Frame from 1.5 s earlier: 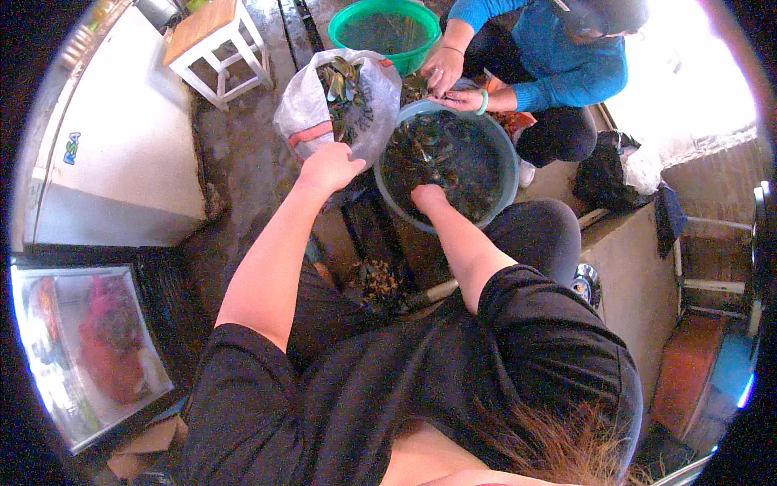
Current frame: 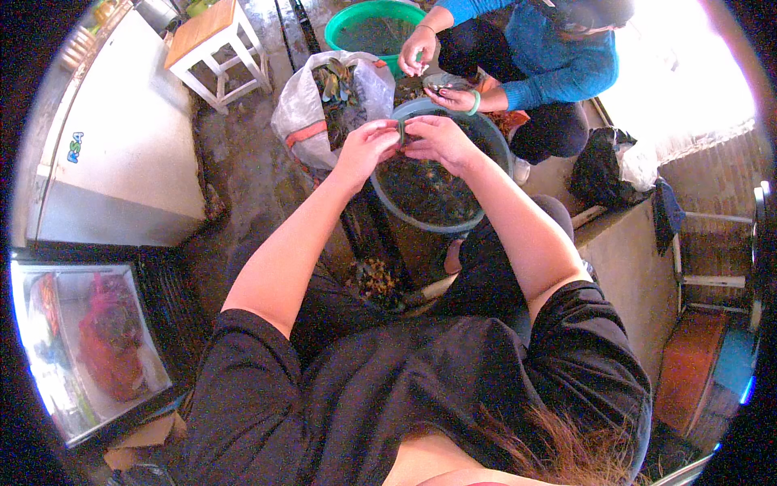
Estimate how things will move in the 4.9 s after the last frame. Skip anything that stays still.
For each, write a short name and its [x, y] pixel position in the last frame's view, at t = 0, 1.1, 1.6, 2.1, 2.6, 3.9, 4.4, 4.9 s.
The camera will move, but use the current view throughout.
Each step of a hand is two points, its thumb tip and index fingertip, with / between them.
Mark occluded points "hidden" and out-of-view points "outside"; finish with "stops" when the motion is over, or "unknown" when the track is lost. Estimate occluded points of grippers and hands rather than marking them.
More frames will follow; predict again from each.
green mussel: [402, 131] [400, 135] [394, 140] [390, 130] [377, 123] [387, 146] [398, 144] [397, 134]
left hand: [397, 134]/[398, 124] [391, 141]/[395, 126] [391, 150]/[391, 120] [389, 141]/[381, 115] [390, 133]/[389, 119] [392, 155]/[393, 147] [386, 165]/[391, 142] [391, 147]/[393, 136]
right hand: [409, 125]/[402, 128] [398, 152]/[390, 131] [400, 161]/[387, 140] [391, 146]/[384, 123] [391, 144]/[388, 119] [394, 159]/[398, 151] [417, 143]/[408, 136] [405, 132]/[417, 130]

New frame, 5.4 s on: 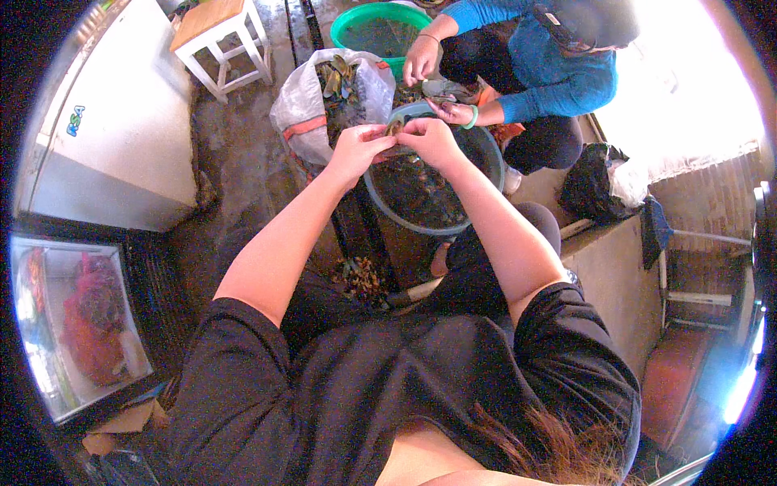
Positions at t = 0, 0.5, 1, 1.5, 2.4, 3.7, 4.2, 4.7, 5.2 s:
green mussel: [395, 129] [385, 128] [374, 133] [382, 132] [380, 127] [386, 160] hidden hidden hidden
left hand: [394, 138]/[391, 130] [383, 132]/[386, 128] [373, 127]/[378, 129] [376, 121]/[382, 123] [382, 125]/[386, 124] [376, 151]/[377, 160] [329, 167]/[330, 160] [323, 149]/[321, 152] [301, 120]/[280, 106]
right hand: [399, 135]/[404, 134] [393, 137]/[395, 133] [382, 141]/[387, 137] [388, 136]/[393, 132] [392, 128]/[395, 127] [378, 164]/[377, 168] [370, 110]/[370, 112] [399, 144]/[400, 145] [388, 142]/[390, 144]

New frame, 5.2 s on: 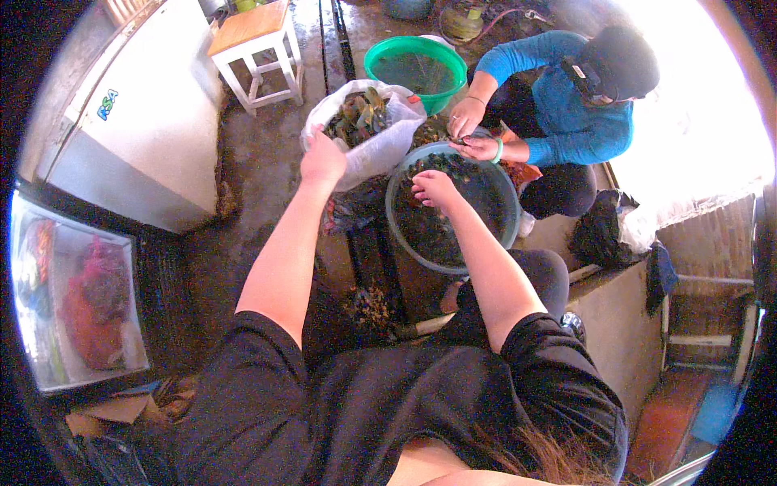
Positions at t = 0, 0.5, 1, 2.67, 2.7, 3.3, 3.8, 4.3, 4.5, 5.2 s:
green mussel: hidden hidden hidden [438, 187] [438, 187] [433, 180] [419, 177] [417, 195] [417, 191] [416, 184]
left hand: [335, 147]/[315, 130] [336, 143]/[319, 126] [338, 158]/[316, 139] [427, 201]/[429, 180] [429, 201]/[432, 174] [434, 189]/[431, 176] [405, 181]/[405, 158] [411, 208]/[415, 197] [411, 206]/[412, 197] [417, 189]/[423, 187]
right hand: [415, 179]/[416, 181] [391, 157]/[394, 138] [414, 162]/[419, 159] [450, 187]/[448, 190] [449, 183]/[447, 187] [439, 185]/[430, 184] [431, 191]/[426, 178] [431, 189]/[432, 184] [419, 192]/[431, 193] [426, 188]/[429, 184]

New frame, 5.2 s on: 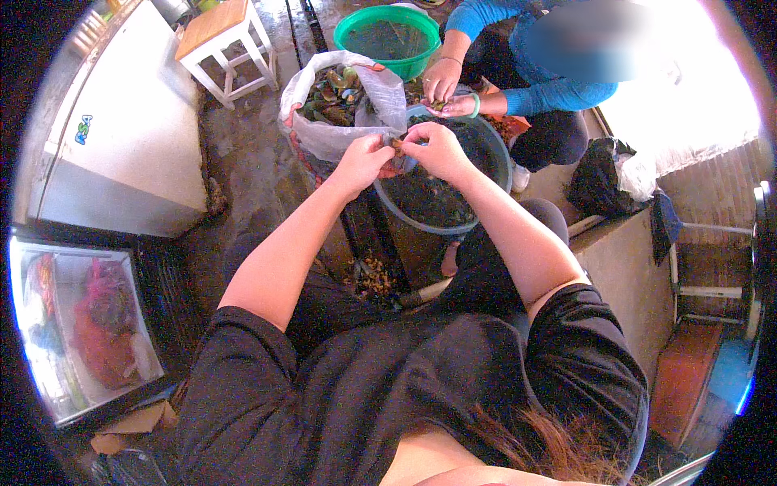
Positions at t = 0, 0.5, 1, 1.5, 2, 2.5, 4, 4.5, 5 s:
green mussel: [395, 146] [391, 149] [389, 151] [386, 135] [386, 137] [369, 146] hidden hidden hidden
left hand: [396, 150]/[403, 148] [384, 138]/[392, 147] [388, 140]/[391, 146] [377, 126]/[384, 131] [390, 143]/[391, 137] [371, 139]/[375, 136] [371, 190]/[363, 168] [389, 176]/[381, 164] [425, 156]/[413, 157]
right hand: [405, 148]/[409, 144] [402, 155]/[404, 148] [396, 153]/[399, 148] [393, 139]/[393, 133] [404, 132]/[397, 131] [395, 222]/[397, 220] [431, 201]/[432, 195] [436, 183]/[438, 183] [430, 148]/[437, 141]

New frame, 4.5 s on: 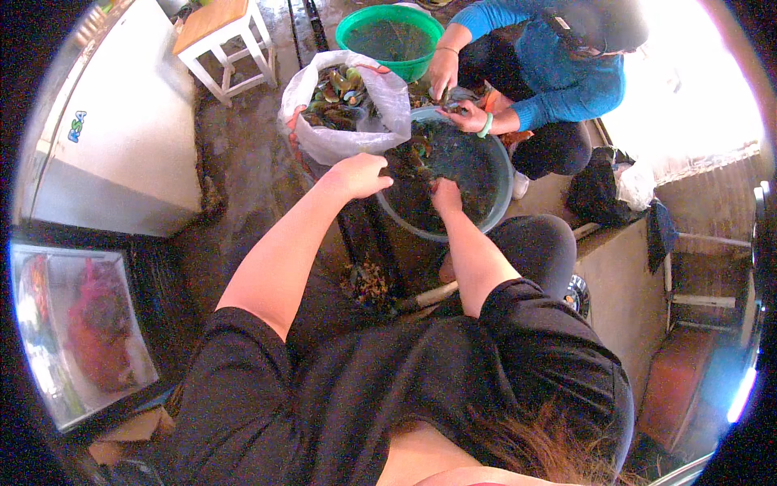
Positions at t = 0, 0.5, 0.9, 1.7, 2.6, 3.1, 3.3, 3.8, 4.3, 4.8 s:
green mussel: hidden [427, 159] [407, 152] [390, 154] [388, 151] [396, 161] [397, 158] [394, 154] [390, 146] [388, 153]
left hand: [388, 183]/[380, 170] [426, 163]/[413, 164] [389, 133]/[392, 145] [387, 135]/[394, 141] [369, 133]/[378, 138] [392, 144]/[396, 152] [405, 162]/[405, 157] [395, 160]/[398, 154] [394, 150]/[394, 141] [398, 144]/[398, 140]
right hand: [433, 188]/[435, 188] [430, 156]/[438, 148] [433, 144]/[440, 139] [400, 170]/[403, 157] [391, 224]/[394, 215] [410, 166]/[413, 161] [412, 157]/[411, 155] [412, 165]/[415, 160] [408, 155]/[417, 152] [411, 152]/[413, 147]

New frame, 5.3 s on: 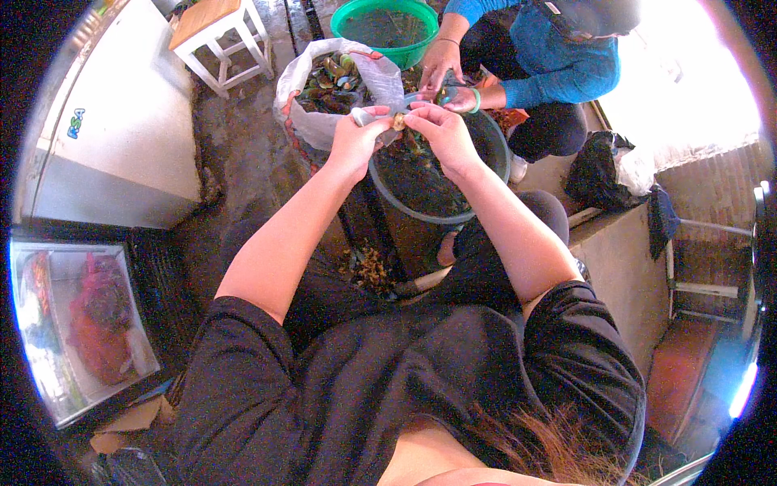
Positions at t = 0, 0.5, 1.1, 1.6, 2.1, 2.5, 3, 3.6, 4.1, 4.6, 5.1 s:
green mussel: [388, 120] [382, 120] [386, 120] [378, 125] [376, 136] [349, 92] hidden hidden hidden hidden hidden
green mussel: hidden hidden hidden hidden hidden hidden hidden hidden [437, 192] [427, 145] [407, 131]
left hand: [394, 120]/[389, 111] [393, 126]/[389, 114] [395, 132]/[395, 119] [388, 122]/[385, 118] [372, 124]/[385, 127] [346, 93]/[339, 93] [386, 138]/[384, 142] [383, 155]/[372, 153] [381, 155]/[370, 151] [415, 146]/[413, 152] [394, 128]/[393, 124]
right hand: [407, 121]/[408, 119] [408, 120]/[402, 119] [412, 121]/[406, 126] [401, 132]/[408, 129] [391, 227]/[381, 218] [394, 218]/[387, 198] [452, 166]/[452, 161] [429, 184]/[430, 169] [429, 183]/[435, 182] [430, 142]/[420, 136] [416, 133]/[415, 121]

